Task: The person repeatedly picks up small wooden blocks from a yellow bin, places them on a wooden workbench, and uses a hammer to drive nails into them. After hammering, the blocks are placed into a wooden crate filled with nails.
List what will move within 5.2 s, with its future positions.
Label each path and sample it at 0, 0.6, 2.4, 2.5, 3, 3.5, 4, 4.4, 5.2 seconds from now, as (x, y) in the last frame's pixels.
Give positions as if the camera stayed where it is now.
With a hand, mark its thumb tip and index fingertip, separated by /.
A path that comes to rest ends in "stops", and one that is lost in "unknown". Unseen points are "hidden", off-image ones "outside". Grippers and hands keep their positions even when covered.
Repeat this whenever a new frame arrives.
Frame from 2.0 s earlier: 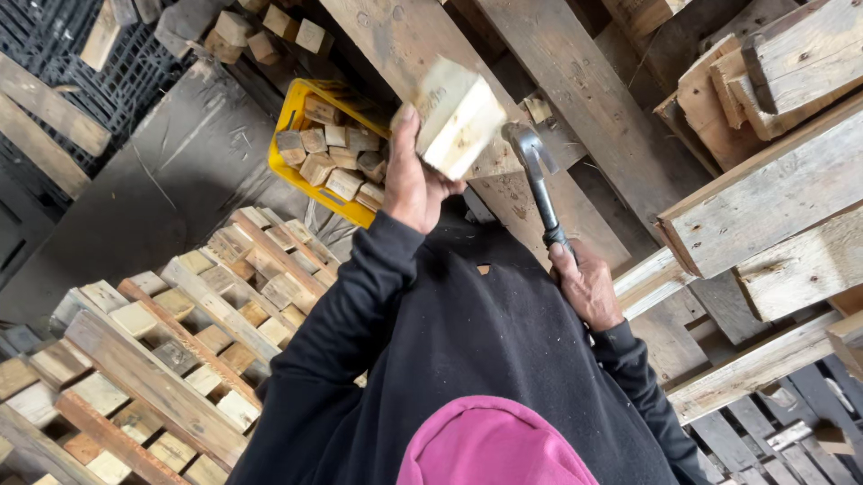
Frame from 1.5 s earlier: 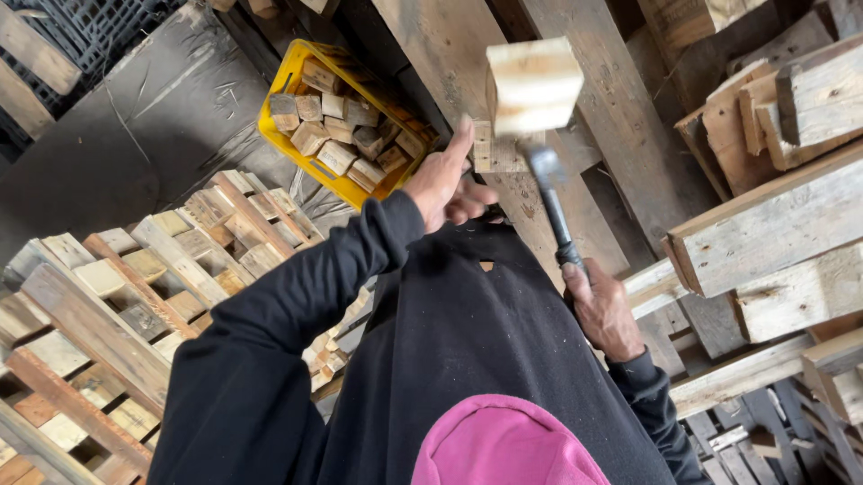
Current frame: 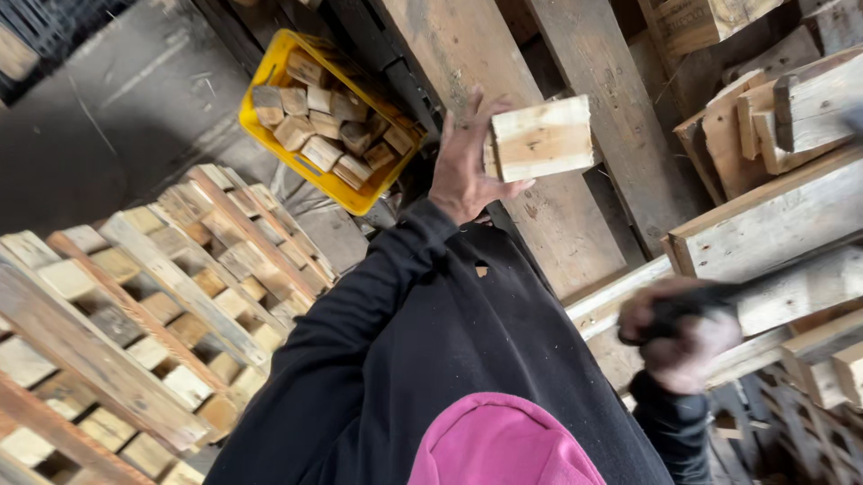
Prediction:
claw hammer with black grip: (769, 280) (821, 367) (549, 234) (550, 230) (588, 200) (595, 194) (604, 181) (609, 180) (622, 212)
pale wooden block with orange grain: (542, 139) (554, 138) outside stops
pale cream wooden block with crack: hidden hidden outside outside outside outside (529, 125) (553, 135) (560, 131)
right hand: (689, 344)/(650, 313) (757, 366)/(720, 320) (527, 267)/(525, 275) (530, 261)/(528, 272) (564, 231)/(549, 247) (573, 222)/(556, 237) (577, 212)/(562, 226) (582, 210)/(566, 223) (628, 270)/(615, 272)

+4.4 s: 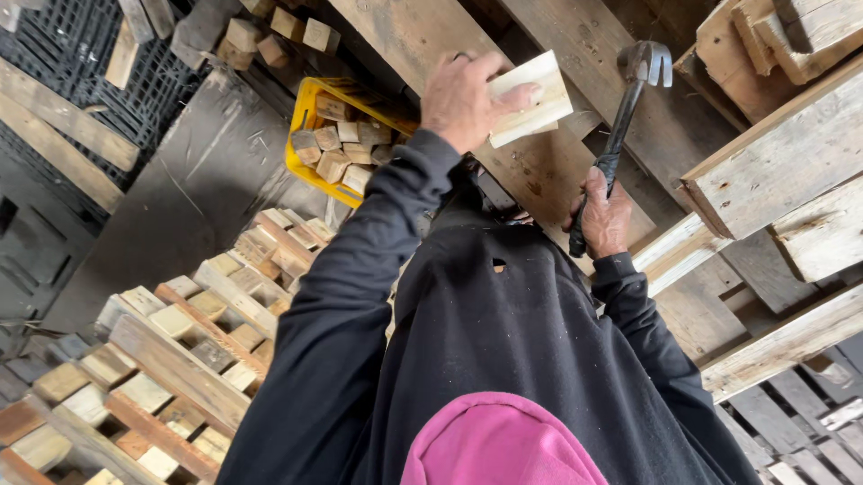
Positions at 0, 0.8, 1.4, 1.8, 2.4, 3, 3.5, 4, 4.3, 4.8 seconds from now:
claw hammer with black grip: (620, 132) (619, 158) (674, 124) (608, 183) (644, 139) (598, 181) (599, 161) (609, 126) (605, 115) (611, 82)
pale cream wooden block with crack: (530, 98) (546, 94) (553, 92) (555, 99) outside outside outside outside hidden hidden
left hand: (527, 90)/(500, 79) (546, 141)/(509, 78) (557, 141)/(512, 74) (550, 147)/(507, 79) outside outside outside unknown
right hand: (595, 171)/(585, 189) (634, 217)/(627, 225) (654, 209)/(643, 231) (613, 239)/(615, 267) (624, 195)/(619, 218) (588, 215)/(605, 229) (588, 204)/(605, 219) (583, 196)/(617, 181) (580, 181)/(608, 153) (583, 165)/(621, 121)

